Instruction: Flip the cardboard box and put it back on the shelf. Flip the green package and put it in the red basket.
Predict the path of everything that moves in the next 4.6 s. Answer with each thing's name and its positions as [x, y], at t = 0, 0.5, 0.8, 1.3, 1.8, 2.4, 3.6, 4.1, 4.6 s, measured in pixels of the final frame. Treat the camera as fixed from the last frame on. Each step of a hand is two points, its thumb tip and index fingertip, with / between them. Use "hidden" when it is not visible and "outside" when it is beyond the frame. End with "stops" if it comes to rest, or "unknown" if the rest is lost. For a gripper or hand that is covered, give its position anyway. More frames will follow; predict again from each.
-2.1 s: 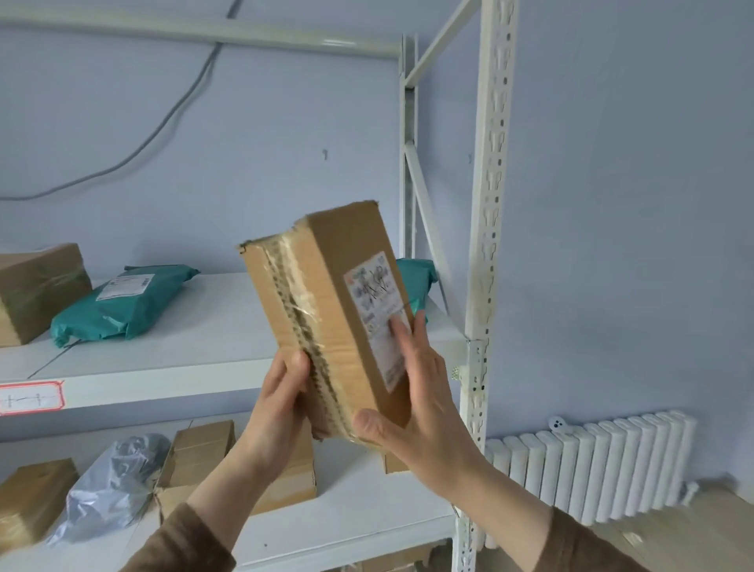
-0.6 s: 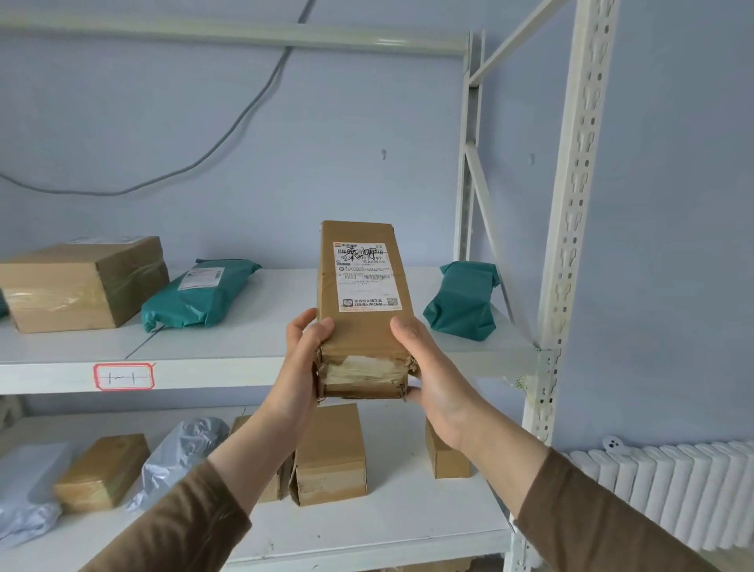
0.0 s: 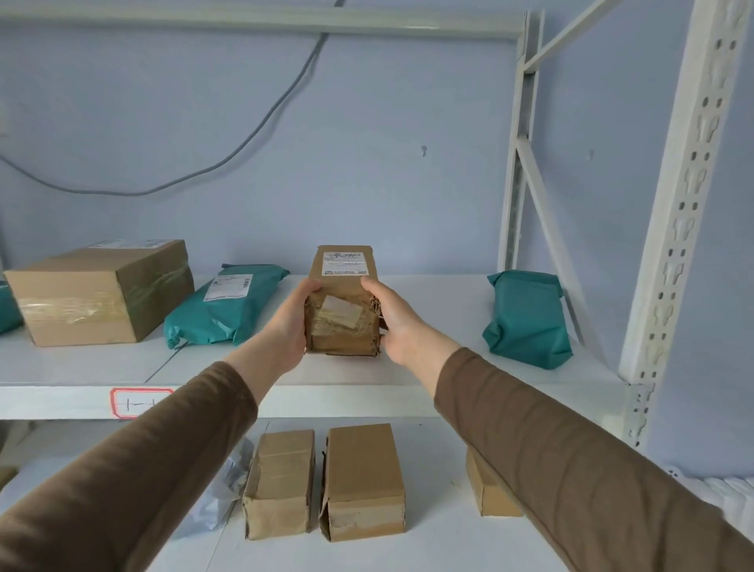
battered cardboard box with yellowish tape: [343, 301] [332, 298] [323, 291] stops
narrow green plastic package: [528, 317] [528, 317] [528, 317] [526, 319] [490, 277] [493, 295] [559, 351] [556, 369] [677, 490]
left hand: [325, 280]/[339, 289] [311, 270]/[304, 270] [406, 248]/[395, 221] [530, 285]/[519, 306] [492, 324]/[478, 295] [525, 371]/[475, 329] [586, 424]/[528, 367] [587, 457]/[524, 398] outside/[662, 541]
right hand: [362, 281]/[353, 292] [352, 273]/[360, 281] [439, 258]/[450, 243] [553, 296]/[549, 310] [520, 307]/[528, 293] [542, 385]/[526, 360] [595, 385]/[530, 382] [627, 461]/[594, 420] outside

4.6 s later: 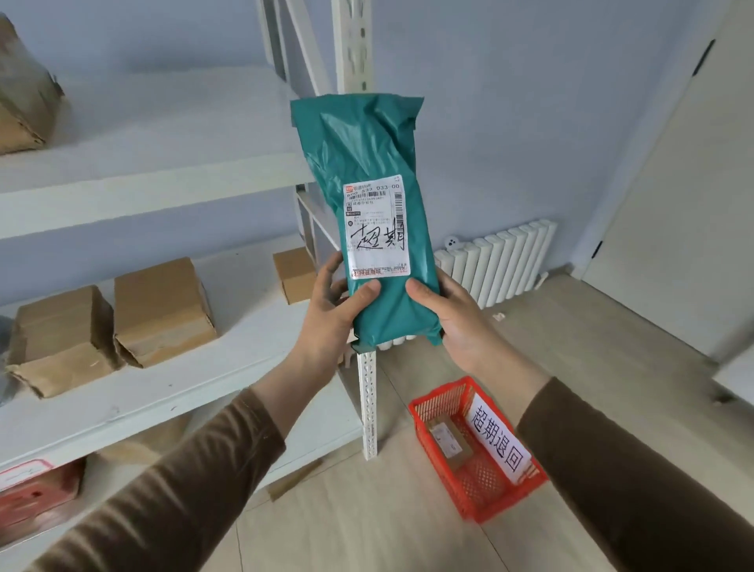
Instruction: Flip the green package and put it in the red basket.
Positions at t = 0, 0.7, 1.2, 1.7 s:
narrow green plastic package: [375, 222] [485, 281] [534, 314] [502, 351]
left hand: [376, 288]/[351, 257] [488, 332]/[467, 306] [544, 353]/[526, 342] [519, 383]/[500, 372]
right hand: [405, 284]/[403, 264] [508, 320]/[508, 315] [567, 344]/[556, 343] [530, 372]/[524, 371]

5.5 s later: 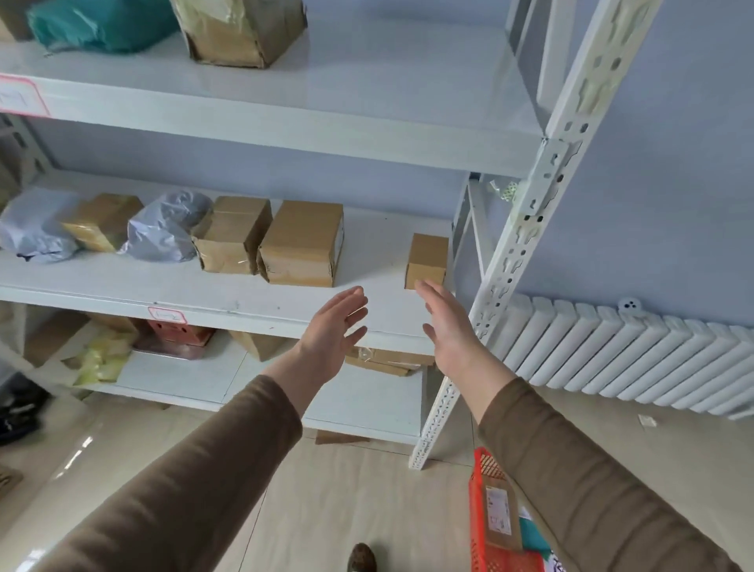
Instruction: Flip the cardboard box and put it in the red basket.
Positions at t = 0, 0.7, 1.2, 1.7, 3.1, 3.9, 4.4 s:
small cardboard box: [426, 262] [424, 255] [392, 252] [349, 245] [355, 311] [340, 310] [426, 344]
left hand: [362, 294]/[365, 292] [415, 252]/[408, 254] [379, 246]/[379, 243] [319, 236]/[323, 237] [341, 335]/[340, 316] [319, 272]/[338, 284] [398, 327]/[403, 316]
right hand: [415, 280]/[420, 277] [432, 254]/[446, 260] [404, 249]/[410, 262] [359, 260]/[374, 254] [401, 302]/[385, 308] [391, 293]/[378, 297] [444, 365]/[449, 361]

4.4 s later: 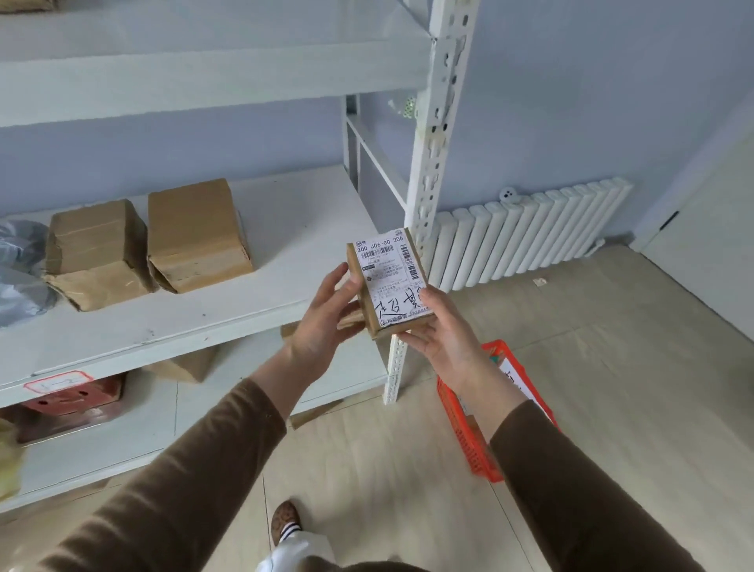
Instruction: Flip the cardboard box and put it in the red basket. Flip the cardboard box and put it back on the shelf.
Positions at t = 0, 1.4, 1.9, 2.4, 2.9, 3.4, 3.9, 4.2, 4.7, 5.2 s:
small cardboard box: [390, 282] [614, 341] [550, 390] [509, 430] [488, 442] stops
left hand: [362, 275]/[356, 266] [612, 362]/[589, 345] [549, 404]/[534, 396] [505, 441]/[505, 439] [482, 450]/[477, 449] [483, 447]/[475, 447] [520, 410]/[519, 409] [524, 353]/[513, 347] [417, 318]/[405, 310] [227, 306]/[226, 295]
right hand: [415, 293]/[413, 290] [635, 344]/[622, 356] [560, 388]/[551, 395] [518, 427]/[512, 428] [496, 442]/[491, 440] [498, 438]/[494, 438] [531, 395]/[526, 400] [545, 341]/[544, 343] [444, 297]/[438, 301] [271, 270]/[271, 274]

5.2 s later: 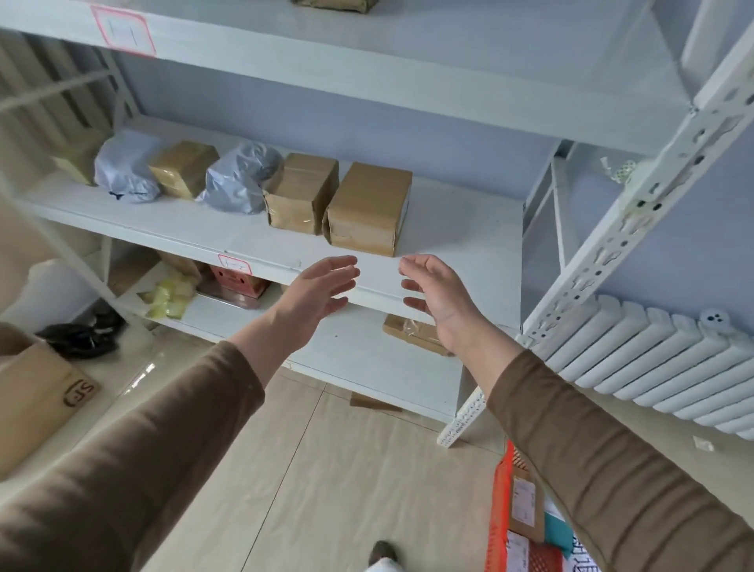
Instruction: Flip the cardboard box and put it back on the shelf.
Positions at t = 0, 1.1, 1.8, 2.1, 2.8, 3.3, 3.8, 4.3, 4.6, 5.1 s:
neat rectangular cardboard box with a red-cornered label: [369, 208] [368, 211] [355, 226] [338, 215] [353, 210] [347, 235] [334, 206] [371, 213] [382, 194] [371, 189]
left hand: [354, 270]/[358, 262] [350, 192]/[346, 200] [321, 217]/[342, 241] [307, 213]/[350, 238] [312, 224]/[338, 237] [318, 232]/[332, 243] [303, 197]/[334, 213] [347, 205]/[368, 220] [369, 198]/[374, 196] [363, 189]/[364, 186]
right hand: [401, 260]/[400, 264] [385, 195]/[407, 215] [359, 221]/[387, 226] [313, 235]/[356, 215] [371, 266]/[396, 248] [375, 216]/[376, 214] [328, 230]/[350, 216] [375, 224]/[380, 226] [391, 199]/[393, 203] [390, 194]/[389, 196]

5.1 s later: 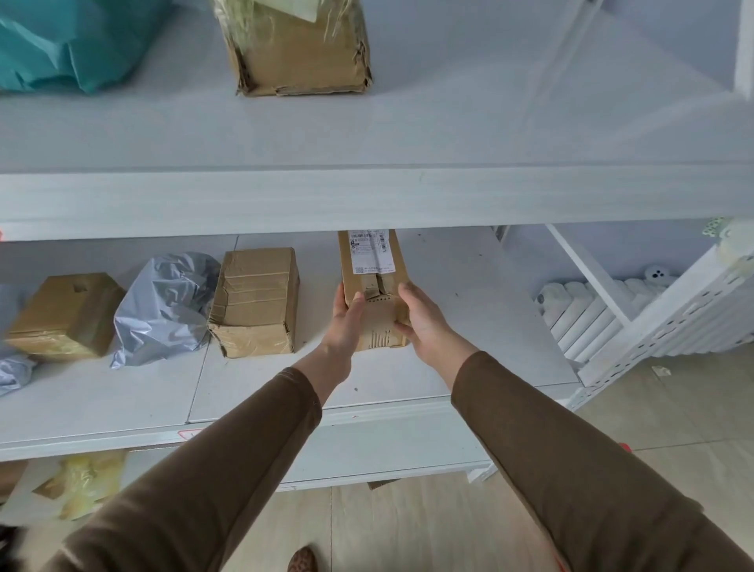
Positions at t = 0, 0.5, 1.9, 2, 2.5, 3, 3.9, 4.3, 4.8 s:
creased flat cardboard box: [254, 301] [254, 301] [271, 305] [272, 318] [267, 370] [326, 368] [306, 381] [276, 370] [271, 304]
left hand: [367, 292]/[355, 279] [336, 282]/[310, 269] [215, 323]/[215, 314] [214, 337]/[222, 325] [209, 387]/[268, 384] [306, 443]/[238, 329] [240, 427]/[236, 370] [222, 420]/[243, 382] [236, 320]/[241, 324]
right hand: [399, 285]/[391, 283] [380, 271]/[400, 254] [277, 322]/[304, 313] [282, 343]/[309, 326] [308, 398]/[271, 370] [409, 367]/[360, 363] [348, 425]/[350, 372] [310, 397]/[307, 363] [281, 323]/[290, 330]

